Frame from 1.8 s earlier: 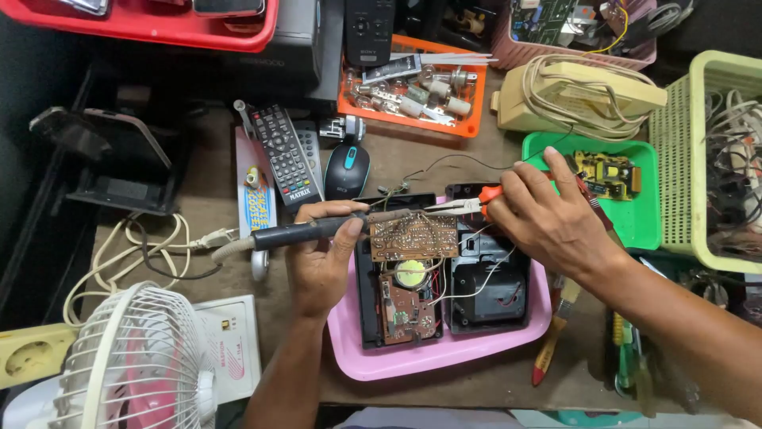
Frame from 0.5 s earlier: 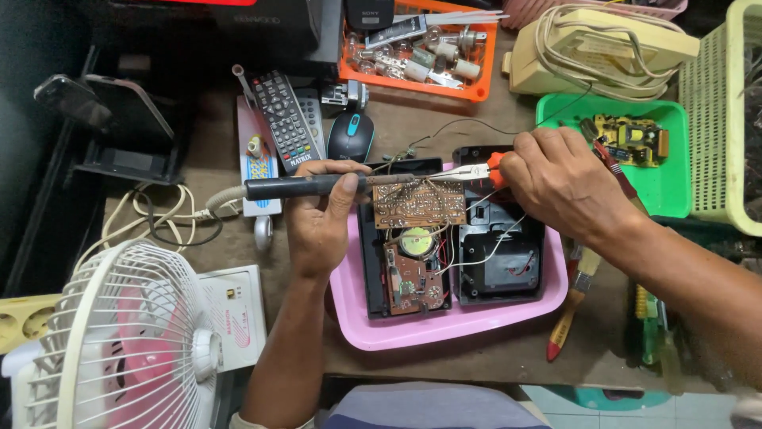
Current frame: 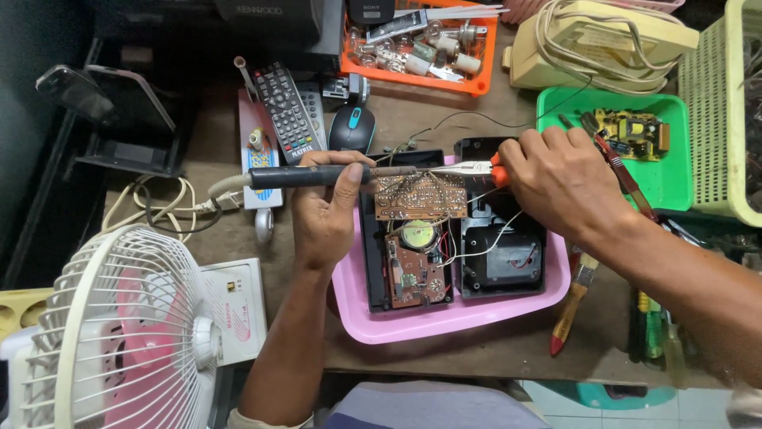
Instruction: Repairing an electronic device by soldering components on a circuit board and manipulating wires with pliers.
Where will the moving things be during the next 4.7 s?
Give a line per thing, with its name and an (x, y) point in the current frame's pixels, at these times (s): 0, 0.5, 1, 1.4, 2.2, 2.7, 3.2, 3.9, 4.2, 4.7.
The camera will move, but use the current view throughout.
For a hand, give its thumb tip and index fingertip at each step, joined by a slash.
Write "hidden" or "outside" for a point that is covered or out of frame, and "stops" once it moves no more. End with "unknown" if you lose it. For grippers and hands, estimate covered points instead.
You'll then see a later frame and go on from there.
orange-handled needle-nose pliers: (498, 170) (498, 172) (496, 174) (495, 174) (478, 166) (488, 174) (500, 185) (504, 190) (500, 187) (496, 183)
right hand: (520, 155)/(522, 159) (503, 170)/(521, 163) (507, 178)/(516, 155) (507, 162)/(527, 164) (516, 124)/(519, 141) (500, 174)/(523, 160) (511, 223)/(526, 185) (512, 218)/(508, 211) (514, 213)/(510, 189) (512, 206)/(506, 179)

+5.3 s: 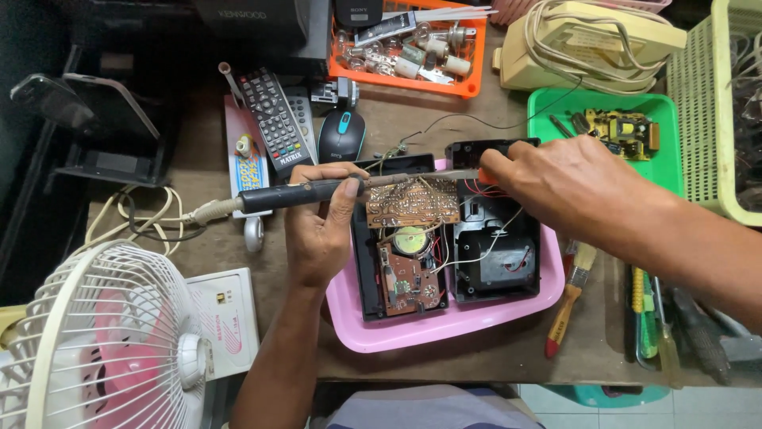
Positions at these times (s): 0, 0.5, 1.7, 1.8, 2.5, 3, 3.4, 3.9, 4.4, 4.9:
black-handled soldering iron: (307, 193) (307, 193) (308, 196) (308, 197) (310, 200) (308, 198) (300, 210) (284, 224) (287, 212) (277, 209)
orange-handled needle-nose pliers: (483, 175) (490, 173) (500, 136) (505, 144) (488, 178) (515, 192) (547, 193) (638, 140) (585, 121) (602, 115)
left hand: (351, 183)/(347, 176) (351, 182)/(347, 175) (351, 185)/(346, 180) (351, 185)/(346, 180) (350, 187)/(345, 181) (346, 186)/(344, 181) (339, 195)/(338, 194) (315, 201)/(303, 194) (311, 191)/(305, 186) (304, 195)/(303, 186)
right hand: (537, 176)/(513, 169) (503, 188)/(523, 184) (512, 155)/(503, 128) (512, 157)/(525, 157) (499, 190)/(509, 191) (525, 235)/(499, 187) (536, 237)/(492, 201) (579, 149)/(587, 97) (542, 139)/(571, 128) (561, 125)/(572, 110)

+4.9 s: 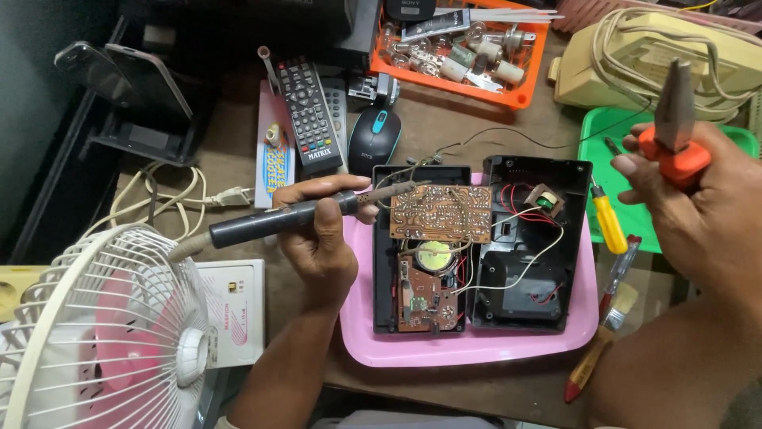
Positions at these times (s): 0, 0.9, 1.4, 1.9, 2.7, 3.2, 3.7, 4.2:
black-handled soldering iron: (298, 214) (306, 204) (307, 201) (280, 206) (308, 200) stops
orange-handled needle-nose pliers: (676, 153) (651, 177) (685, 162) (685, 176) (579, 174) (538, 175) (536, 175) (529, 173)
left hand: (327, 204)/(328, 193) (350, 209)/(338, 187) (353, 211)/(342, 187) (320, 206)/(309, 179) (347, 203)/(335, 175) stops
right hand: (623, 157)/(639, 142) (608, 193)/(605, 177) (630, 191)/(615, 206) (678, 130)/(630, 161) (548, 202)/(584, 173) (531, 195)/(564, 169) (551, 186)/(560, 151) (538, 181)/(550, 145)

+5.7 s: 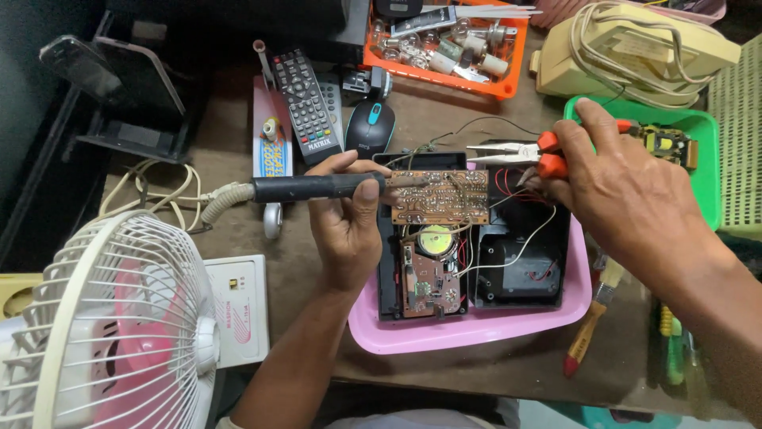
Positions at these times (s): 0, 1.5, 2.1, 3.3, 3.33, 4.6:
orange-handled needle-nose pliers: (549, 154) (538, 137) (520, 146) (512, 143) (512, 143) (494, 141)
right hand: (544, 188)/(569, 135) (539, 151)/(555, 105) (524, 151)/(535, 111) (521, 136)/(526, 105) (520, 137)/(525, 104) (546, 115)/(504, 94)

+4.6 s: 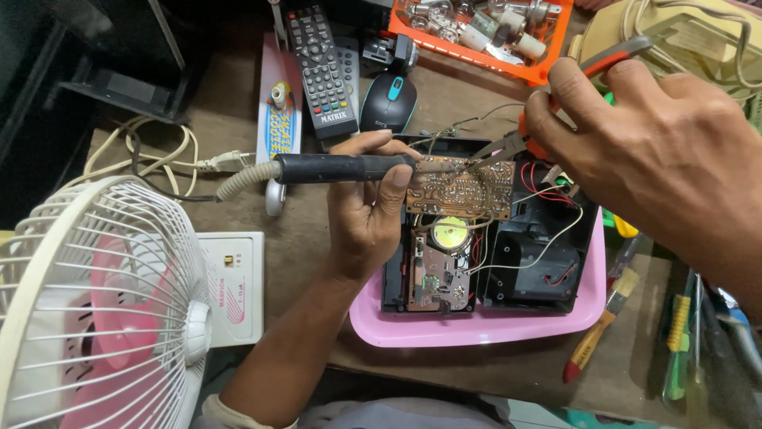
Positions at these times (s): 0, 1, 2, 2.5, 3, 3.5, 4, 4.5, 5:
orange-handled needle-nose pliers: (533, 133) (507, 147) (514, 158) (545, 167) (553, 169) (557, 168) (557, 167) (580, 148) (558, 161)
right hand: (598, 109)/(553, 80) (584, 108)/(548, 78) (589, 122)/(564, 108) (567, 145)/(571, 132) (558, 186)/(565, 153) (559, 189)/(562, 155) (561, 189)/(566, 150) (605, 157)/(591, 112) (562, 185)/(599, 176)

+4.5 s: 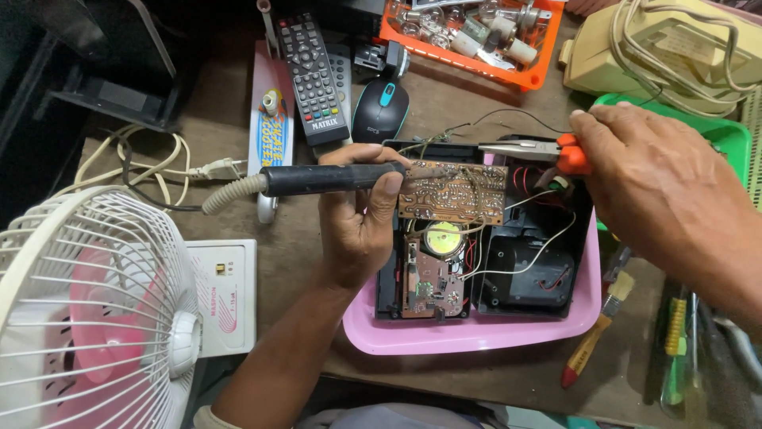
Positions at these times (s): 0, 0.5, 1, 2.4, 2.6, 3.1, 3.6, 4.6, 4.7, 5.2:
orange-handled needle-nose pliers: (568, 154) (547, 167) (482, 162) (518, 131) (517, 143) (501, 161) (541, 140) (489, 155) (483, 151) (489, 155)
right hand: (593, 162)/(578, 118) (551, 191)/(587, 181) (484, 193)/(499, 179) (490, 172)/(497, 162) (494, 187)/(493, 170) (479, 207)/(470, 191) (512, 179)/(527, 175) (461, 191)/(499, 157) (458, 196)/(498, 147) (485, 194)/(509, 162)

